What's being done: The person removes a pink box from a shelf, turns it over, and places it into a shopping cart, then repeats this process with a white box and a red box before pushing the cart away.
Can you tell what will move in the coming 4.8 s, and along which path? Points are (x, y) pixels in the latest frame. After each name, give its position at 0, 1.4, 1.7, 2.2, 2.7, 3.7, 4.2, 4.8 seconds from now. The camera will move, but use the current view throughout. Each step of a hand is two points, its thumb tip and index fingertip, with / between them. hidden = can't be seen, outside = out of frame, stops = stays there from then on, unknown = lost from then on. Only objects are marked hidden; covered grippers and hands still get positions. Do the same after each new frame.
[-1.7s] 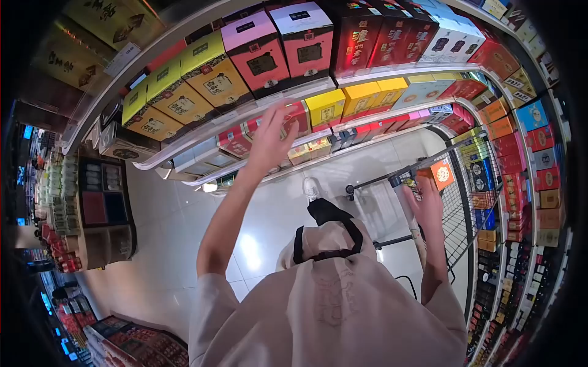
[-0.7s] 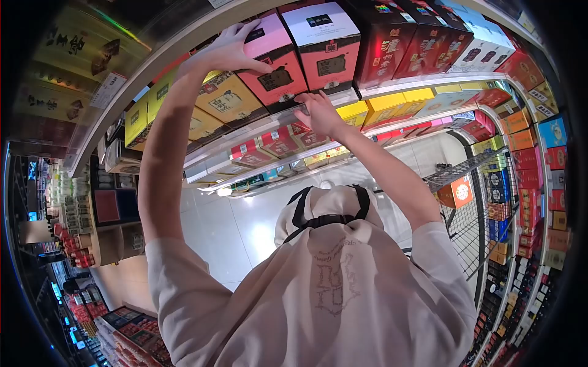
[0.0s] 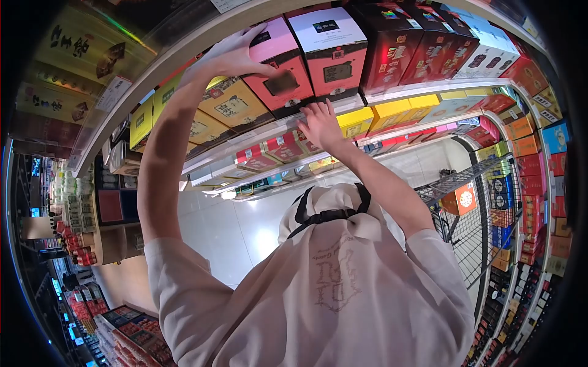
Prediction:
pink liquor box with black trim: (277, 70) (274, 67) (272, 69) (275, 77) (272, 84) (275, 95) (281, 100) (329, 141)
left hand: (271, 72)/(261, 23) (266, 74)/(251, 27) (270, 71)/(257, 29) (275, 85)/(261, 28) (266, 104)/(255, 36) (270, 130)/(271, 48) (269, 145)/(269, 74) (305, 204)/(333, 133)
right hand: (300, 122)/(303, 108) (309, 119)/(300, 115) (324, 113)/(306, 112) (326, 99)/(295, 119) (322, 95)/(290, 105) (325, 113)/(303, 112) (335, 123)/(313, 122) (371, 171)/(347, 158)

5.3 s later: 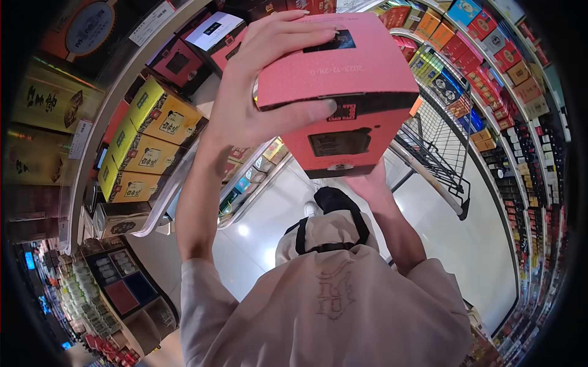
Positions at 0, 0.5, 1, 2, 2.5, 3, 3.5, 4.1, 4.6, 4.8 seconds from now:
pink liquor box with black trim: (337, 96) (470, 117) (521, 137) (516, 107) (507, 94) (500, 90) (493, 94) (484, 94) (475, 87) (474, 85)
left hand: (324, 109)/(328, 40) (522, 85)/(503, 39) (543, 87)/(540, 84) (531, 70)/(530, 70) (523, 61)/(517, 55) (517, 52)/(512, 55) (513, 74)/(509, 67) (497, 59)/(498, 63) (483, 42)/(486, 51) (478, 43)/(483, 52)
right hand: (373, 136)/(351, 123) (468, 148)/(461, 134) (511, 173)/(507, 148) (513, 145)/(507, 129) (503, 132)/(500, 116) (493, 128)/(488, 112) (486, 127)/(471, 111) (477, 122)/(465, 109) (481, 116)/(463, 106) (484, 115)/(466, 105)

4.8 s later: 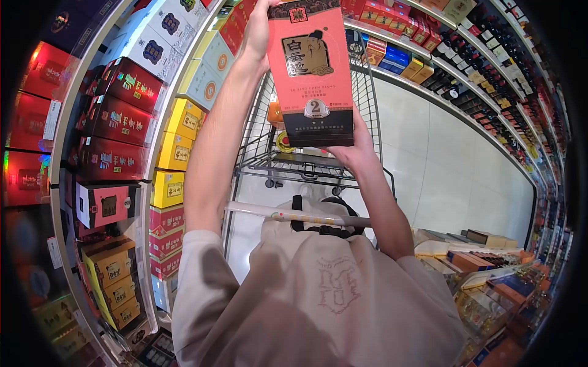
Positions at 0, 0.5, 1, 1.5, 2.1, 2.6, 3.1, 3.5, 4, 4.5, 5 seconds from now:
pink liquor box with black trim: (311, 72) (307, 76) (291, 91) (313, 95) (405, 117) (402, 100) (411, 72) (413, 58) (349, 64) (338, 99) (336, 116)
left hand: (274, 6)/(299, 9) (248, 10)/(276, 2) (207, 54)/(238, 54) (227, 55)/(246, 60) (374, 79)/(364, 81) (415, 63)/(389, 64) (417, 60)/(402, 59) (427, 48)/(410, 51) (352, 57)/(345, 60) (334, 85)/(328, 91) (334, 102)/(326, 109)
right hand: (355, 99)/(324, 100) (361, 101)/(333, 95) (358, 107)/(341, 104) (371, 111)/(352, 109) (431, 126)/(409, 124) (420, 106)/(395, 108) (423, 68)/(404, 74) (417, 48)/(400, 59) (354, 45)/(347, 62) (321, 79)/(325, 93) (314, 100)/(320, 113)

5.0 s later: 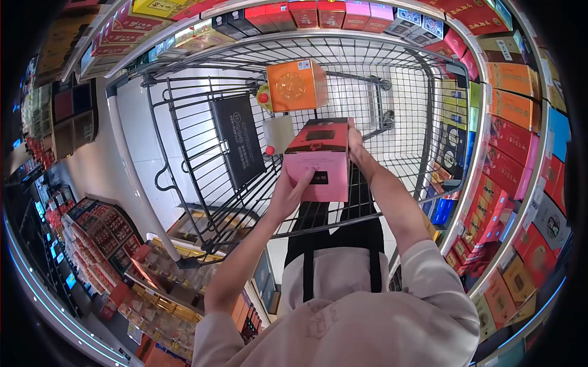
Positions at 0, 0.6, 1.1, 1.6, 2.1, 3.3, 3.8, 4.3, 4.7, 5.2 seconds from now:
pink liquor box with black trim: (318, 160) (304, 148) (300, 141) (298, 141) (299, 135) stops
wire shopping cart: (303, 133) (303, 133) (303, 133) (303, 133) (303, 133) (290, 140) (249, 168) (233, 149) (228, 141) (223, 129)
left hand: (310, 171)/(304, 155) (287, 144)/(283, 139) (286, 131)/(283, 129) (287, 129)/(278, 124) (271, 158)/(254, 141) (158, 232)/(174, 226) (151, 236)/(172, 237) (140, 216)/(146, 205) (115, 160)/(111, 154) (116, 144)/(112, 138)
right hand: (350, 117)/(337, 127) (342, 111)/(335, 119) (332, 113)/(329, 118) (330, 122)/(324, 126) (322, 178)/(325, 164) (248, 296)/(241, 290) (150, 250)/(155, 234) (148, 237)/(154, 221) (125, 191)/(137, 173) (117, 166)/(123, 167)

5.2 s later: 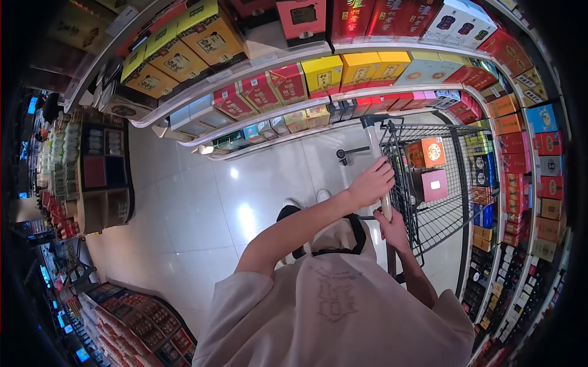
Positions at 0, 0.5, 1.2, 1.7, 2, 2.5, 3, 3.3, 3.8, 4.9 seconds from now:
wire shopping cart: (432, 179) (417, 176) (397, 177) (404, 177) (419, 174) (442, 178) (461, 187) (469, 190) (477, 197) (494, 187)
left hand: (380, 191)/(385, 183) (363, 184)/(368, 179) (330, 176)/(337, 169) (341, 163)/(350, 155) (362, 155)/(369, 149) (398, 142)/(408, 139) (436, 143)/(444, 142) (451, 149)/(459, 146) (462, 155)/(472, 156) (428, 4)/outside
right hand: (375, 213)/(376, 215) (359, 205)/(362, 209) (325, 198)/(331, 207) (332, 183)/(335, 191) (351, 173)/(352, 181) (390, 158)/(388, 163) (427, 156)/(424, 162) (442, 159)/(438, 165) (459, 163)/(455, 169) (432, 68)/(430, 60)

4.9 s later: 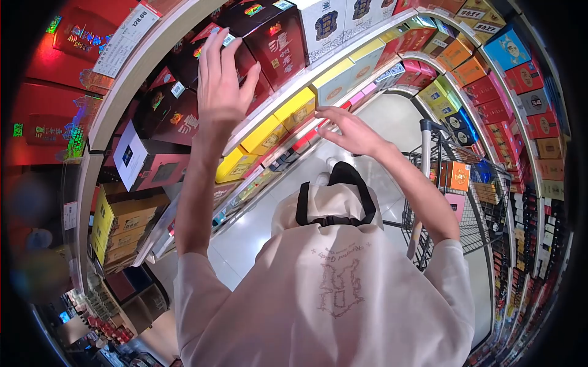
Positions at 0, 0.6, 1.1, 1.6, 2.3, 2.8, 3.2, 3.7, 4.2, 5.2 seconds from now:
left hand: (255, 64)/(240, 38) (314, 20)/outside (327, 11)/outside (321, 14)/outside (319, 15)/outside (321, 12)/outside (329, 9)/outside (326, 7)/outside (331, 10)/outside (293, 19)/outside
right hand: (323, 132)/(319, 114) (320, 65)/(319, 60) (327, 50)/(326, 48) (328, 51)/(327, 52) (344, 49)/(338, 50) (331, 58)/(331, 60) (334, 53)/(330, 52) stops

